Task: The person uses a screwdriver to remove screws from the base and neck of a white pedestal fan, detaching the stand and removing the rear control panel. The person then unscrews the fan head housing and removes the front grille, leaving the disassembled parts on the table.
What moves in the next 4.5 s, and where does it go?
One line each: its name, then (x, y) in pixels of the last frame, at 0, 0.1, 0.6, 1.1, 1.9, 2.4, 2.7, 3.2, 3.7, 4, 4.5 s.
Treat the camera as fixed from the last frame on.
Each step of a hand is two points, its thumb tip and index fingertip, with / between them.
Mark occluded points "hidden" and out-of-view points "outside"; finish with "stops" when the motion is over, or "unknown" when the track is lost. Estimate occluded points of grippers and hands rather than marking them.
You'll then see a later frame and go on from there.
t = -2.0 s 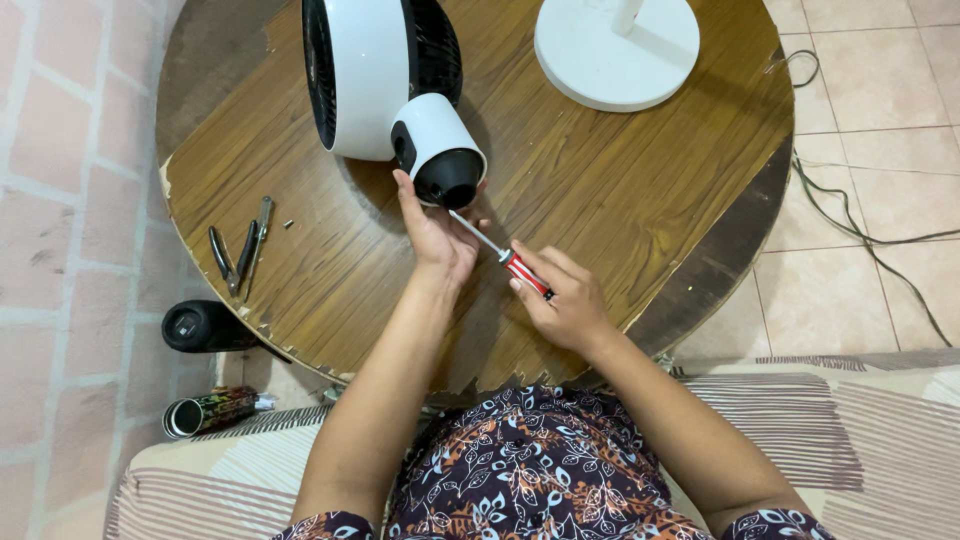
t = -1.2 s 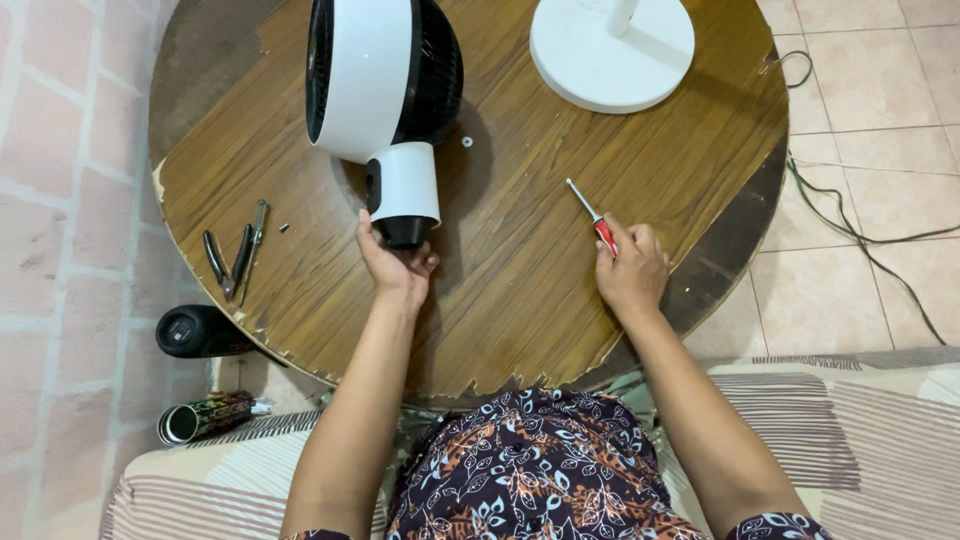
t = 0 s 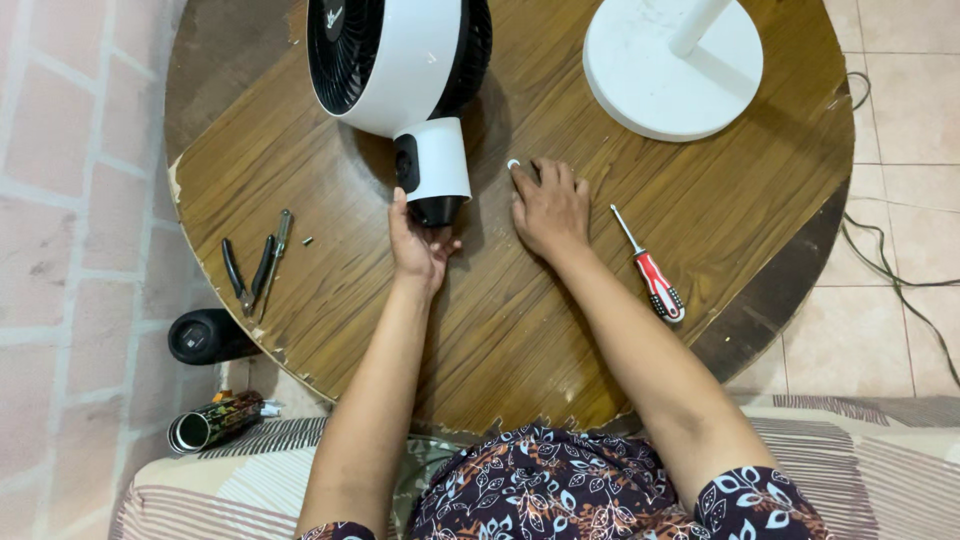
white and black fan head: (402, 63) (406, 65) (474, 78) (482, 91) stops
black conical neck cap: (435, 212) (442, 213) (516, 236) (537, 237) (545, 238) stops
small metal washer fastener: (513, 165) (526, 179) (572, 244) (552, 260) (515, 289) (542, 284) (559, 267) (570, 265) (560, 268) (560, 268) (551, 277)
left hand: (396, 194)/(436, 195) (406, 193)/(443, 200) (489, 220)/(494, 218) (515, 222)/(514, 220) (457, 234)/(519, 238) (505, 249)/(542, 233) (553, 277)/(558, 258) (559, 279)/(562, 270) (556, 282)/(556, 274) (552, 280)/(551, 275) (545, 285)/(546, 275)
right hand: (516, 200)/(517, 170) (520, 203)/(525, 181) (569, 246)/(575, 228) (566, 266)/(566, 225) (538, 305)/(539, 294) (548, 285)/(550, 280) (570, 269)/(568, 265) (587, 261)/(573, 255) (577, 273)/(563, 265) (574, 275)/(564, 265) (568, 281)/(564, 266)

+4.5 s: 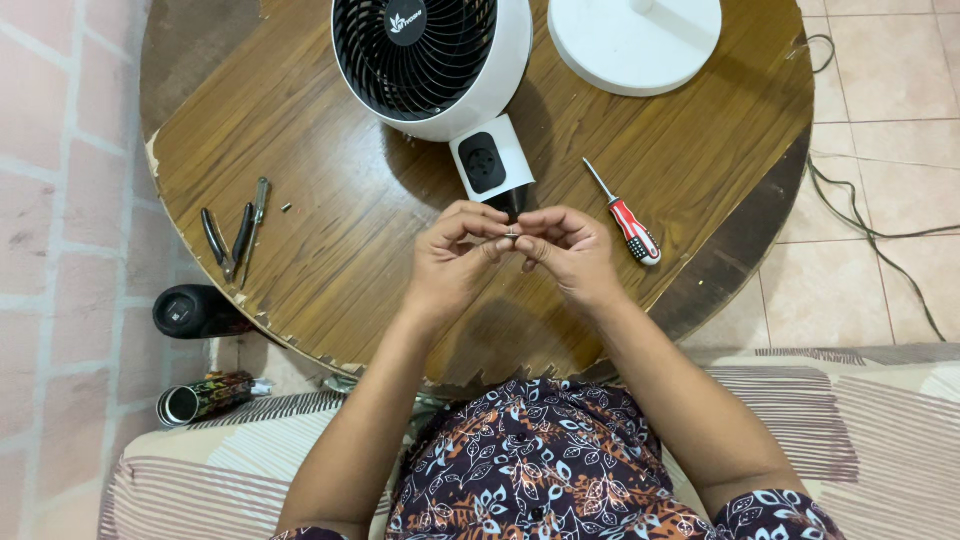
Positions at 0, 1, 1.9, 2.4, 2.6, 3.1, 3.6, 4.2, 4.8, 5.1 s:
white and black fan head: (432, 58) (432, 58) (432, 58) (432, 58) (432, 58) (442, 63) (459, 65) (483, 60) (488, 54) (496, 35)
black conical neck cap: (510, 199) (510, 199) (510, 199) (510, 199) (512, 202) (516, 209) (523, 213) (522, 221) (520, 234) (523, 240)
small metal washer fastener: (511, 235) (372, 223) (278, 178) (281, 187) stops
left hand: (504, 243)/(504, 232) (287, 240)/(283, 245) (293, 234)/(292, 239) (304, 235)/(303, 240) (377, 229)/(373, 226) (483, 205)/(457, 168) (496, 206)/(469, 167) (502, 212)/(474, 166) (498, 203)/(475, 160) (478, 219)/(462, 183)
right hand: (528, 239)/(524, 224) (368, 225)/(377, 221) (277, 179)/(276, 171) (372, 201)/(372, 191) (470, 190)/(473, 176) (500, 214)/(543, 171) (513, 217)/(544, 175) (522, 225)/(546, 191) (516, 257)/(555, 199) (518, 265)/(545, 217)

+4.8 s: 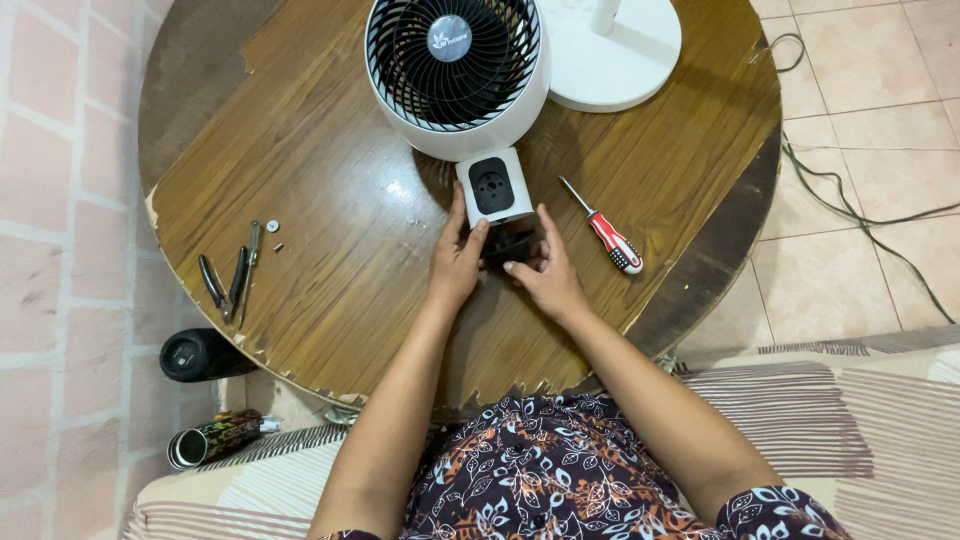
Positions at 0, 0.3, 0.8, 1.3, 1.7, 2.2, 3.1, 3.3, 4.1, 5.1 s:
white and black fan head: (459, 75) (465, 56) (465, 56) (465, 56) (465, 56) (465, 56) (465, 56) (483, 63) (496, 109) (471, 130)
black conical neck cap: (511, 245) (514, 250) (427, 271) (363, 231) (295, 187) (272, 183) stops
left hand: (485, 217)/(458, 177) (467, 234)/(449, 200) (410, 271)/(401, 248) (316, 254)/(306, 237) (311, 252)/(314, 254) (317, 254)/(320, 257) (435, 265)/(425, 243) (477, 249)/(463, 204) (506, 229)/(496, 170) (489, 233)/(477, 187)
right hand: (510, 268)/(543, 207) (513, 275)/(534, 226) (440, 309)/(443, 234) (388, 235)/(386, 226) (319, 187)/(324, 193) (335, 197)/(343, 182) (544, 214)/(547, 209) (529, 190)/(548, 167) (507, 253)/(522, 215) (514, 264)/(528, 229)

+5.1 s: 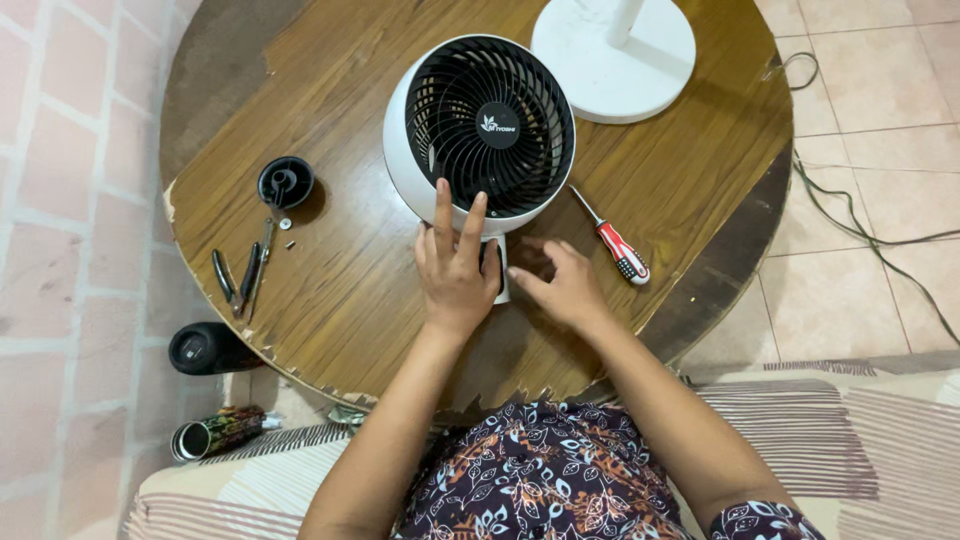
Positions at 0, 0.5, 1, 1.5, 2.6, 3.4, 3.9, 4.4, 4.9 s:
white and black fan head: (478, 141) (506, 138) (480, 144) (452, 146) (431, 153) (401, 157) stops
red-handled screwdriver: (609, 235) (606, 236) (579, 187) (551, 178) (522, 187) (524, 238) (524, 257) stops
left hand: (491, 243)/(481, 197) (507, 232)/(522, 195) (490, 247)/(492, 206) (454, 252)/(430, 202) (461, 219)/(384, 163) (440, 216)/(363, 167) (445, 218)/(376, 168) stops
right hand: (515, 275)/(529, 241) (606, 249)/(615, 234) (568, 208)/(577, 200) (521, 207)/(544, 188) (497, 227)/(518, 196) (537, 264)/(526, 229) (545, 277)/(522, 243) (545, 279)/(520, 241) (537, 258)/(519, 253)

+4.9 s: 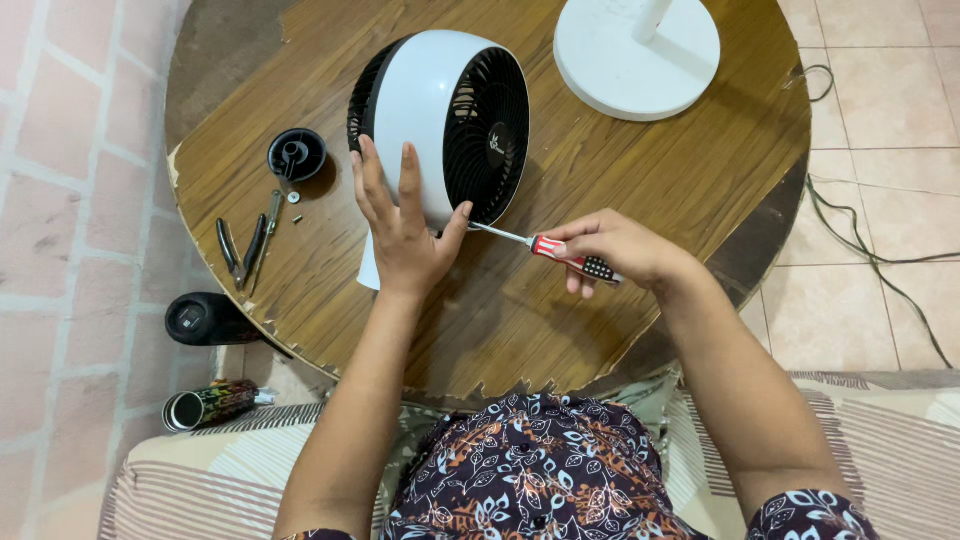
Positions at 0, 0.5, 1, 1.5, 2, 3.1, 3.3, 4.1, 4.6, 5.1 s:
right hand: (557, 249)/(537, 244) (567, 258)/(539, 227) (583, 266)/(545, 211) (573, 261)/(556, 232) (576, 238)/(559, 244) (584, 264)/(553, 229) (573, 250)/(560, 232) (576, 247)/(554, 251) (569, 265)/(570, 229) (587, 265)/(571, 237)

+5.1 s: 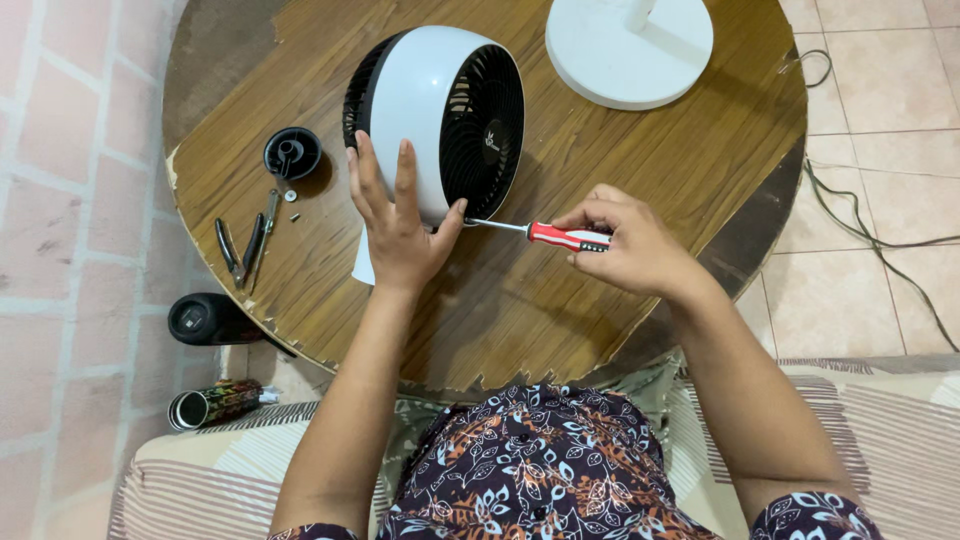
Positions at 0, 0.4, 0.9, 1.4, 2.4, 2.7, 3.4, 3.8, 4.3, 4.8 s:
right hand: (582, 257)/(565, 229) (583, 228)/(565, 239) (581, 256)/(561, 224) (581, 249)/(566, 228) (570, 245)/(564, 215) (578, 239)/(558, 228) (574, 238)/(558, 234) (572, 259)/(566, 235) stops

